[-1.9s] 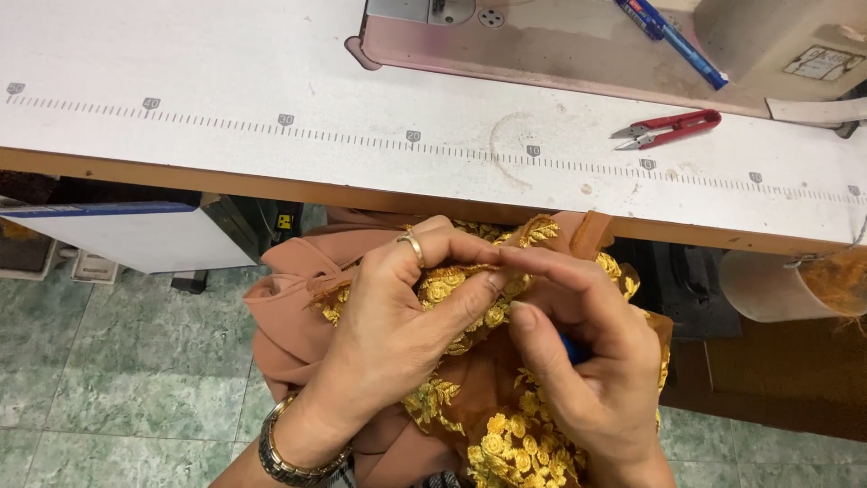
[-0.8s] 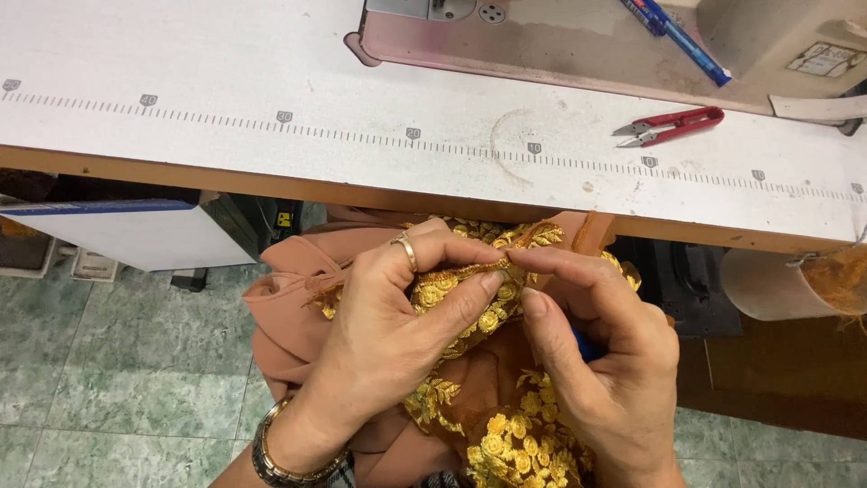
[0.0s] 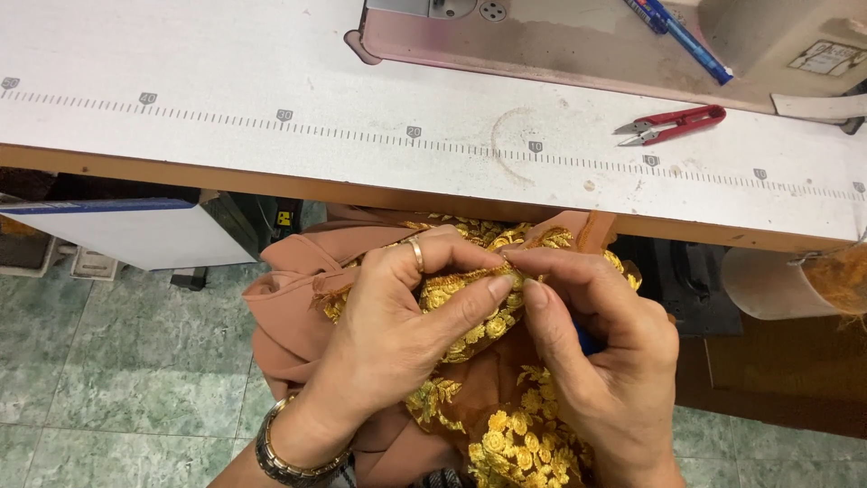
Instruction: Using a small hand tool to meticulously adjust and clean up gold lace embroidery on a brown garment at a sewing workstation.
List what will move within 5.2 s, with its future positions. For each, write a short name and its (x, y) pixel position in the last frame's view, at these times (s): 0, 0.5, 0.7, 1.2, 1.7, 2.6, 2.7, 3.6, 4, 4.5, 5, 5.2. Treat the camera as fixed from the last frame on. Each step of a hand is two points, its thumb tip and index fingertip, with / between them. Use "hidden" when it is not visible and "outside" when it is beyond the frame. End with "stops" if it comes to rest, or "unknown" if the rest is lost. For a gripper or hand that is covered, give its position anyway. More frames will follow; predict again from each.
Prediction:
left hand: (506, 279)/(511, 273) (499, 274)/(507, 268) (499, 274)/(505, 269) (496, 274)/(503, 268) (496, 274)/(504, 268) (495, 273)/(495, 275) (491, 273)/(495, 277) (489, 275)/(504, 274) (488, 278)/(503, 288) (495, 268)/(488, 248) (504, 286)/(504, 264) (489, 279)/(496, 271)
right hand: (530, 288)/(515, 260) (529, 297)/(516, 255) (530, 296)/(516, 256) (526, 292)/(511, 260) (561, 276)/(536, 254) (536, 294)/(513, 261) (522, 300)/(506, 253) (522, 283)/(498, 255) (538, 280)/(510, 262) (537, 259)/(516, 256) (532, 266)/(516, 256) (522, 279)/(496, 262)

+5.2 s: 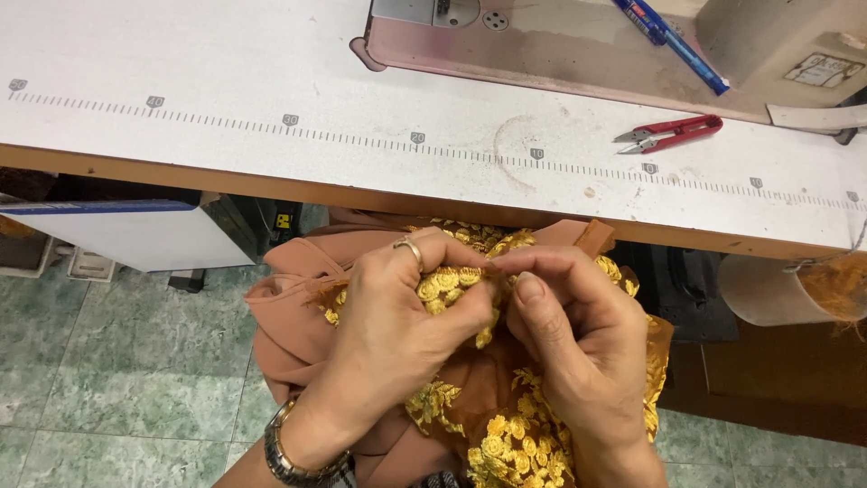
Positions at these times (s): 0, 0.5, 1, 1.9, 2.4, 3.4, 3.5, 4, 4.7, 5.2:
brown garment with gold lace embroidery: (470, 371) (472, 371) (465, 365) (467, 360) (470, 357) (477, 350) (478, 349) (490, 350) (497, 361) (494, 358)
blue seam ripper: hidden hidden (566, 246) (585, 278) (604, 275) (612, 257) (621, 259) (646, 287) (671, 279) (616, 261)
left hand: (489, 283)/(496, 275) (470, 276)/(467, 264) (500, 277)/(494, 281) (476, 275)/(474, 278) (489, 280)/(492, 276) (429, 253)/(448, 241) (386, 223)/(394, 187) (440, 131)/(444, 133) (542, 306)/(545, 276) (520, 295)/(538, 271)
right hand: (522, 283)/(496, 267) (512, 282)/(492, 264) (553, 254)/(537, 238) (530, 274)/(535, 287) (562, 262)/(545, 252) (555, 252)/(550, 248) (564, 253)/(553, 247) (579, 280)/(578, 276) (641, 268)/(611, 251) (626, 272)/(585, 253)

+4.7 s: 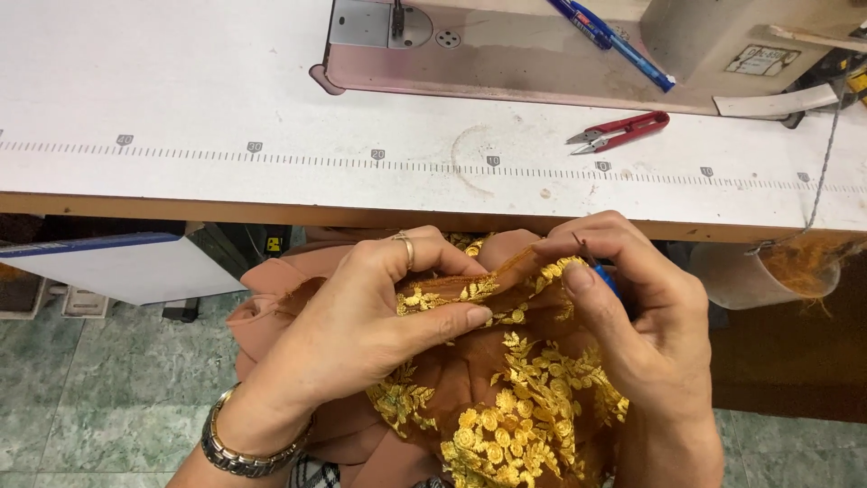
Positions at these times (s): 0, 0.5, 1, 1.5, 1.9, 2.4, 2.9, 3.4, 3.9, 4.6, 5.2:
brown garment with gold lace embroidery: (447, 366) (446, 364) (446, 365) (440, 360) (440, 361) (468, 368) (464, 352) (463, 354) (448, 360) (428, 365) (439, 365)
blue seam ripper: (600, 275) (555, 262) (569, 279) (589, 265) (600, 273) (594, 278) (616, 238) (580, 262) (563, 273) (486, 264) (541, 232)
left hand: (485, 310)/(491, 281) (465, 301)/(485, 277) (438, 310)/(457, 291) (317, 283)/(342, 271) (319, 286)/(340, 276) (508, 305)/(506, 246) (500, 289)/(514, 275) (467, 304)/(491, 296) (316, 278)/(343, 269) (347, 306)/(349, 271) (443, 280)/(458, 286)
right hand: (571, 266)/(548, 252) (562, 272)/(527, 256) (524, 274)/(499, 243) (546, 288)/(541, 285) (555, 292)/(547, 283) (549, 296)/(552, 298) (625, 237)/(576, 232) (531, 271)/(504, 243) (522, 295)/(517, 294) (446, 273)/(432, 268) (550, 238)/(508, 223)

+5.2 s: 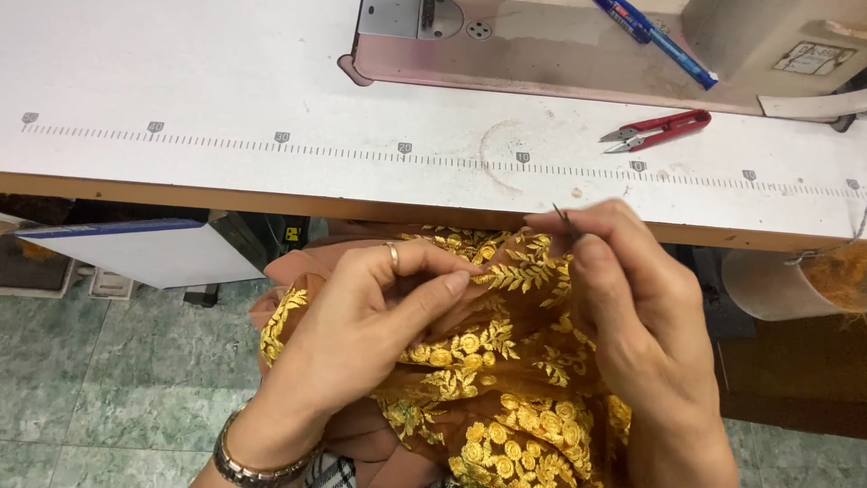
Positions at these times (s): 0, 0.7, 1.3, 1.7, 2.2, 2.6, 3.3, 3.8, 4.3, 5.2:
brown garment with gold lace embroidery: (461, 363) (451, 365) (449, 366) (449, 366) stops
blue seam ripper: (573, 232) (555, 338) (551, 340) (550, 340) (548, 339) (548, 337) (559, 343) (539, 336) stops
left hand: (468, 277)/(482, 284) (452, 273)/(479, 273) (465, 283)/(480, 269) (466, 283)/(481, 268) (468, 283)/(481, 270) (470, 284)/(483, 271) (449, 272)/(480, 269) stops
right hand: (583, 238)/(537, 221) (505, 303)/(490, 266) (502, 305)/(488, 268) (500, 308)/(487, 270) (499, 308)/(488, 268) (499, 307)/(488, 271) (512, 303)/(502, 265) (494, 307)/(491, 275) stops

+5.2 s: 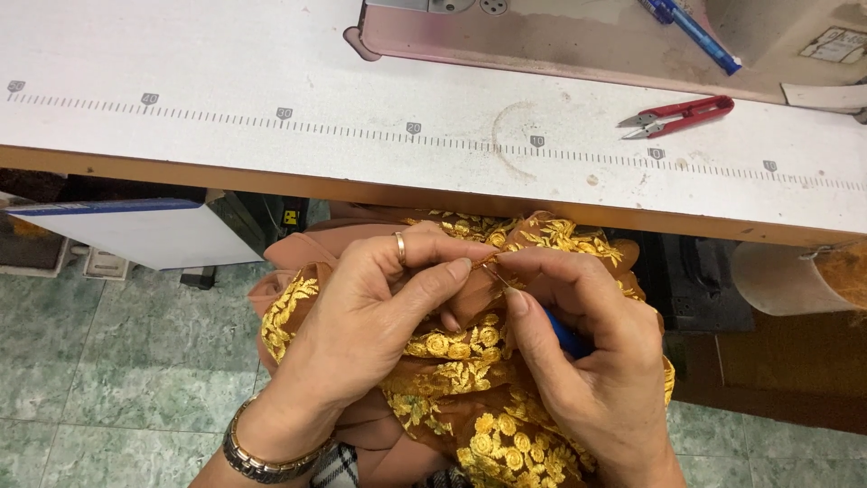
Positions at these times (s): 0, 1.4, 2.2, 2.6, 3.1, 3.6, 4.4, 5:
brown garment with gold lace embroidery: (458, 363) (458, 362) (457, 362) (465, 366) (474, 376) (487, 388) (469, 383) (461, 381)
blue seam ripper: (559, 329) (559, 328) (557, 329) (513, 273) (556, 268) (562, 253) (555, 183) (551, 131)
left hand: (465, 263)/(497, 260) (465, 263)/(496, 261) (466, 264)/(497, 262) (491, 281)/(504, 261) (483, 283)/(482, 280) (511, 287)/(524, 266) (478, 259)/(478, 265) (453, 242)/(460, 237)
right hand: (509, 300)/(508, 264) (513, 294)/(507, 265) (508, 296)/(505, 266) (524, 281)/(501, 255) (570, 283)/(544, 260) (577, 271)/(552, 247) (572, 252)/(537, 227) (498, 236)/(489, 209)

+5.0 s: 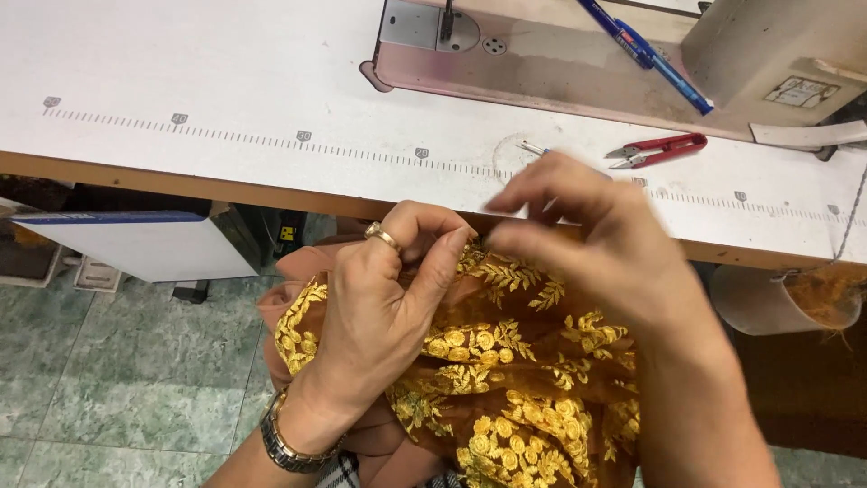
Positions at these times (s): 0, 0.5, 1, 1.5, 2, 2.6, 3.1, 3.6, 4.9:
blue seam ripper: (542, 153) (569, 162) stops
left hand: (459, 242)/(464, 240) (462, 246)/(461, 256) (497, 305)/(494, 291) (463, 269)/(455, 270) (479, 278)/(451, 290) (492, 280)/(510, 240) (489, 285)/(497, 266) (486, 295)/(477, 292) (499, 278)/(503, 278)
right hand: (496, 241)/(489, 218) (505, 260)/(505, 270) (517, 260)/(521, 291) (542, 320)/(539, 334) (521, 296)/(509, 299) (507, 305)/(490, 307) (510, 309)/(492, 311) (505, 305)/(501, 311) (595, 360)/(601, 362)

